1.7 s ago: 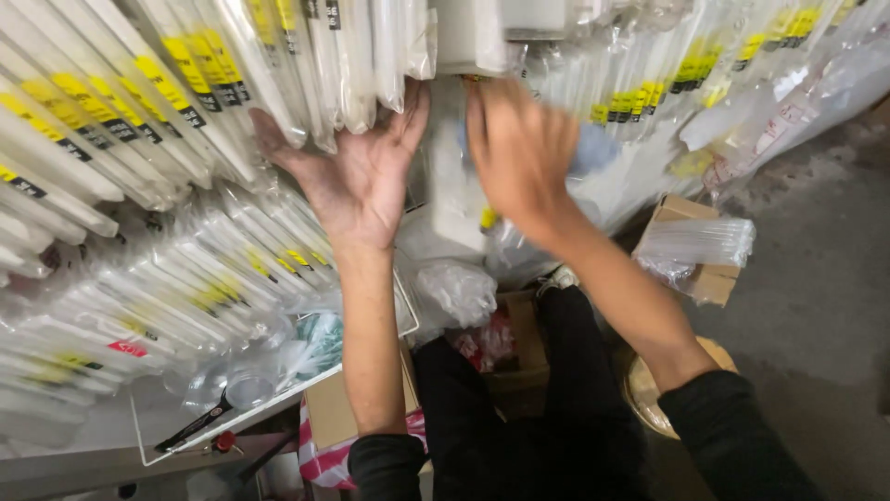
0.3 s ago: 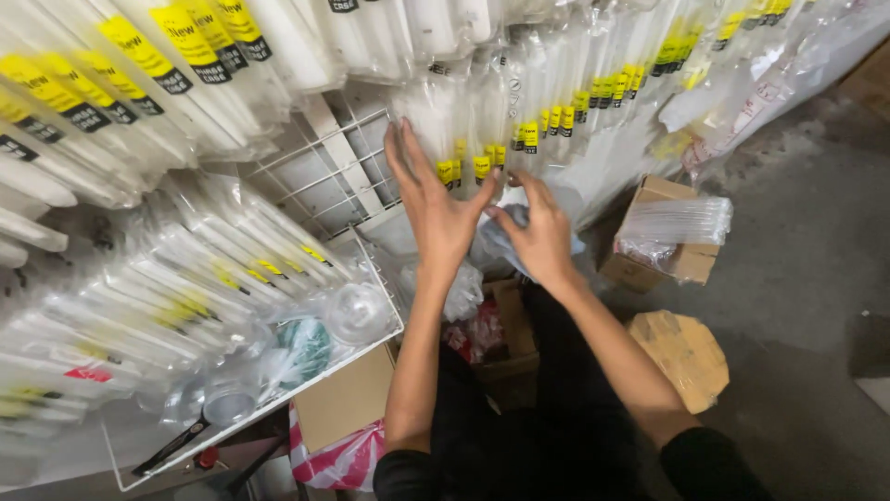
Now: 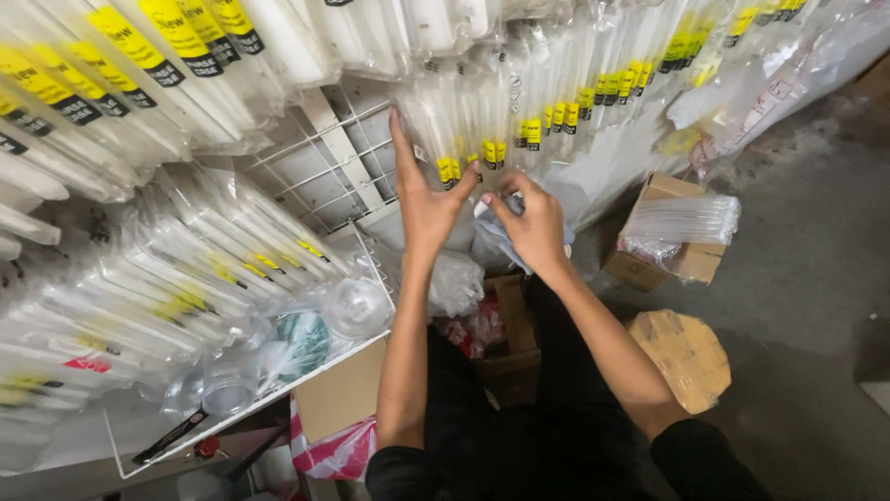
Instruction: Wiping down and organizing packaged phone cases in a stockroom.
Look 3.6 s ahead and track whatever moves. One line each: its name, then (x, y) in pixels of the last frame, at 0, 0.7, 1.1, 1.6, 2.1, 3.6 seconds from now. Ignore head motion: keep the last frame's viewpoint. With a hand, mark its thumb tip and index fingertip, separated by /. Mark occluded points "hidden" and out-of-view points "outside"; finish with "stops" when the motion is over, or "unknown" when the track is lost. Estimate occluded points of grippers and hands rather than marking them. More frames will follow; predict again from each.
blue-grey cleaning cloth: (506, 230) (555, 243) (706, 421) (644, 368) (630, 370) (500, 401)
round tape-covered stool: (680, 359) (680, 359) (694, 350) (695, 342) (705, 342) hidden
left hand: (483, 169)/(389, 109) (476, 167)/(426, 137) (561, 175)/(619, 162) (638, 167)/(697, 125) (631, 123)/(689, 92) (373, 431)/(379, 424)
right hand: (482, 199)/(498, 189) (488, 219)/(503, 175) (648, 365)/(667, 350) (656, 354)/(690, 328) (643, 353)/(672, 325) (476, 367)/(461, 375)

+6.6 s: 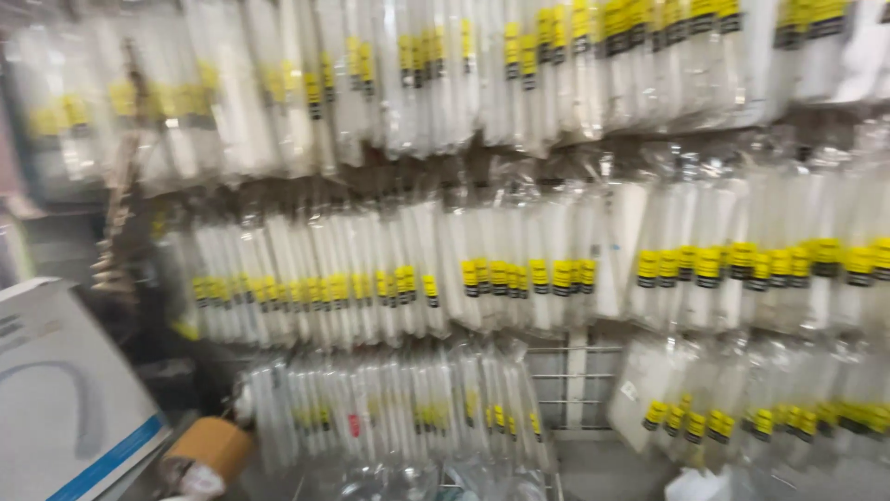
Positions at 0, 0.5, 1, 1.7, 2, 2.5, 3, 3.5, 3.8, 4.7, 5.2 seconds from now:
blue-grey cleaning cloth: hidden hidden hidden (616, 364) (619, 353) (630, 372) (608, 344) (599, 323) (603, 346) outside outside
stack of bagged clear phone cases: (526, 411) (526, 411) (526, 411) (526, 411) (526, 411) (526, 411) (560, 422) (576, 409) (575, 426) outside outside

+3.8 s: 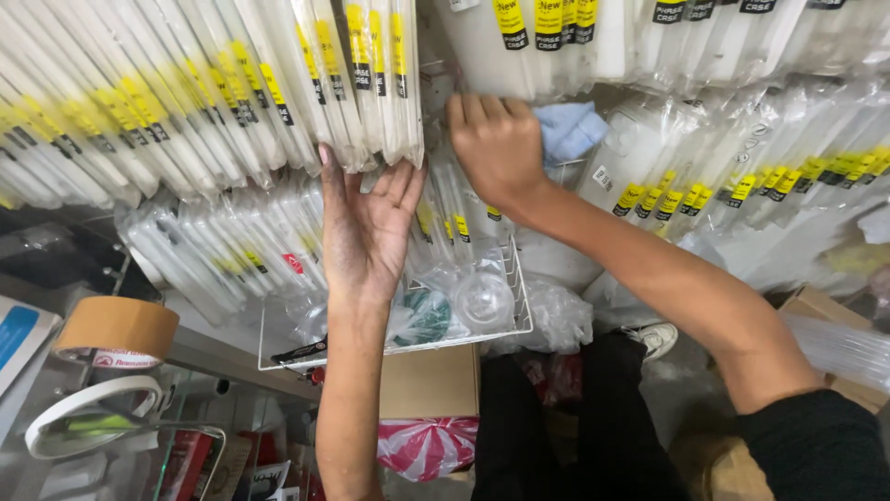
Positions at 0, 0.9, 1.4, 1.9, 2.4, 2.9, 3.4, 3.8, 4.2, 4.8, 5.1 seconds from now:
blue-grey cleaning cloth: (567, 131) (787, 381) (762, 400) (706, 395) (642, 435) (644, 446) (618, 474) (576, 444) (580, 386) (537, 418) (564, 450)
stack of bagged clear phone cases: (542, 237) (621, 386) (620, 392) (603, 380) (572, 418) (582, 419) (562, 443) (536, 405) (503, 371) (510, 372) (527, 394)
small pink S-hook: hidden (660, 338) (642, 346) (629, 338) (602, 373) (593, 395) (583, 398) (548, 369) (500, 351) (506, 353) (509, 353)
left hand: (321, 157)/(362, 136) (654, 352)/(670, 313) (643, 358)/(653, 337) (625, 343)/(628, 331) (604, 368)/(606, 362) (591, 400)/(591, 390) (585, 400)/(584, 389) (531, 362)/(537, 352) (485, 351)/(495, 345) (498, 378)/(474, 355) (486, 377)/(489, 371)
right hand: (470, 106)/(465, 117) (651, 368)/(650, 362) (647, 396)/(644, 370) (620, 365)/(624, 349) (598, 390)/(599, 393) (605, 411)/(600, 424) (595, 416)/(588, 439) (558, 392)/(550, 406) (525, 366)/(520, 365) (501, 405)/(524, 342) (530, 423)/(540, 404)

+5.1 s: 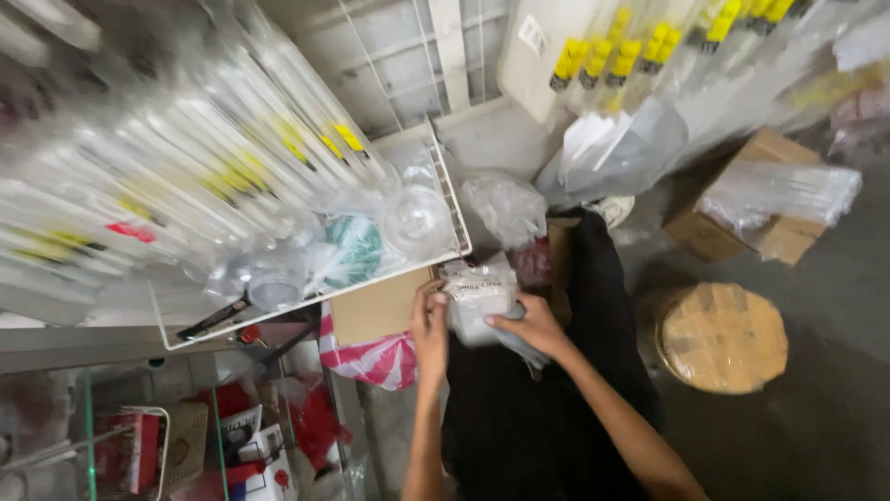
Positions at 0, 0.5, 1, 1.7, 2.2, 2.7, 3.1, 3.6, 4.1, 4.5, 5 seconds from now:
blue-grey cleaning cloth: (523, 342) (570, 374) (567, 372) (558, 371) (599, 401) (690, 407) (692, 417) (699, 400) (711, 360) (730, 361) (626, 343)
stack of bagged clear phone cases: (480, 299) (508, 361) (496, 362) (491, 359) (546, 356) (696, 367) (693, 372) (711, 350) stops
single bagged clear phone case: hidden hidden hidden hidden hidden hidden hidden (653, 348) (614, 295) (625, 317) (642, 298)
small pink S-hook: (460, 265) (474, 264) (472, 259) hidden hidden hidden hidden hidden (503, 258) stops
left hand: (434, 291)/(438, 284) (469, 284)/(468, 271) (453, 279)/(459, 263) (453, 255)/(461, 270) (450, 287)/(448, 279) (613, 362)/(618, 365) (600, 340)/(603, 342) (625, 335)/(618, 343) (565, 263)/(622, 270) (605, 279)/(627, 296) (612, 309)/(638, 316)
right hand: (487, 325)/(495, 303) (516, 359)/(523, 329) (513, 360)/(513, 325) (515, 353)/(511, 323) (585, 373)/(577, 345) (709, 375)/(708, 387) (713, 392)/(719, 401) (716, 357)/(709, 355) (746, 326)/(717, 300) (714, 361)/(724, 328) (613, 345)/(637, 308)

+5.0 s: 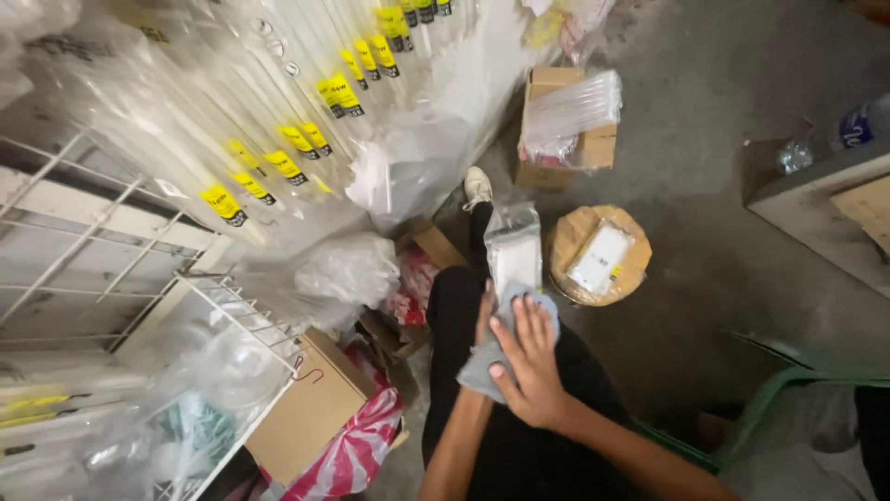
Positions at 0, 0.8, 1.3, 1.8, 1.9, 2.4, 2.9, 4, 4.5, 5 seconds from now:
blue-grey cleaning cloth: (503, 348) (493, 348) (508, 331) (537, 311) (520, 285) (527, 271) (555, 306) (557, 309) (532, 334) (514, 335)
single bagged clear phone case: (515, 271) (496, 269) (518, 269) (546, 350) (539, 352) (529, 342) (525, 336) (530, 324) (488, 276) (479, 271)
left hand: (497, 298)/(522, 288) (482, 308)/(509, 295) (488, 311)/(516, 298) (494, 309)/(521, 301) (508, 317)/(536, 311) (497, 318)/(530, 302) (525, 323)/(534, 286) (511, 317)/(522, 263) (510, 328)/(498, 305) (481, 324)/(496, 300)
right hand: (495, 356)/(495, 310) (475, 372)/(467, 326) (481, 340)/(494, 283) (492, 320)/(486, 293) (535, 271)/(519, 250) (531, 285)/(521, 251) (534, 305)/(545, 258) (539, 334)/(553, 291) (530, 330)/(534, 293) (508, 322)/(517, 284)

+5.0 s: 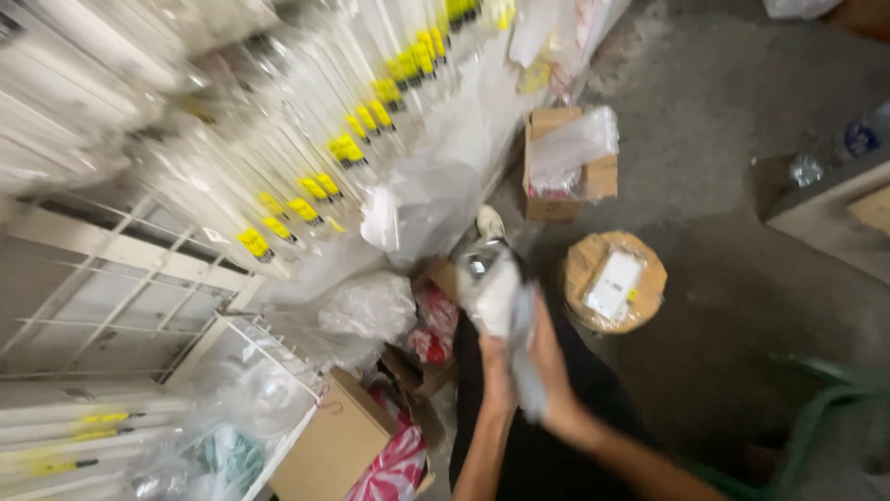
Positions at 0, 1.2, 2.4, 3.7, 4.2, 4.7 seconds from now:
blue-grey cleaning cloth: (527, 351) (554, 325) (565, 264) (569, 292) (518, 348) (528, 280)
single bagged clear phone case: (491, 292) (535, 347) (555, 377) (554, 367) (530, 353) (550, 366)
left hand: (496, 344)/(511, 321) (517, 324)/(531, 291) (566, 374)/(556, 299) (544, 335)/(552, 289) (522, 315)/(534, 269) (543, 336)/(550, 283)
right hand: (520, 338)/(526, 301) (531, 317)/(543, 278) (553, 280)/(561, 252) (550, 315)/(567, 264) (527, 325)/(536, 297) (567, 301)/(545, 292)

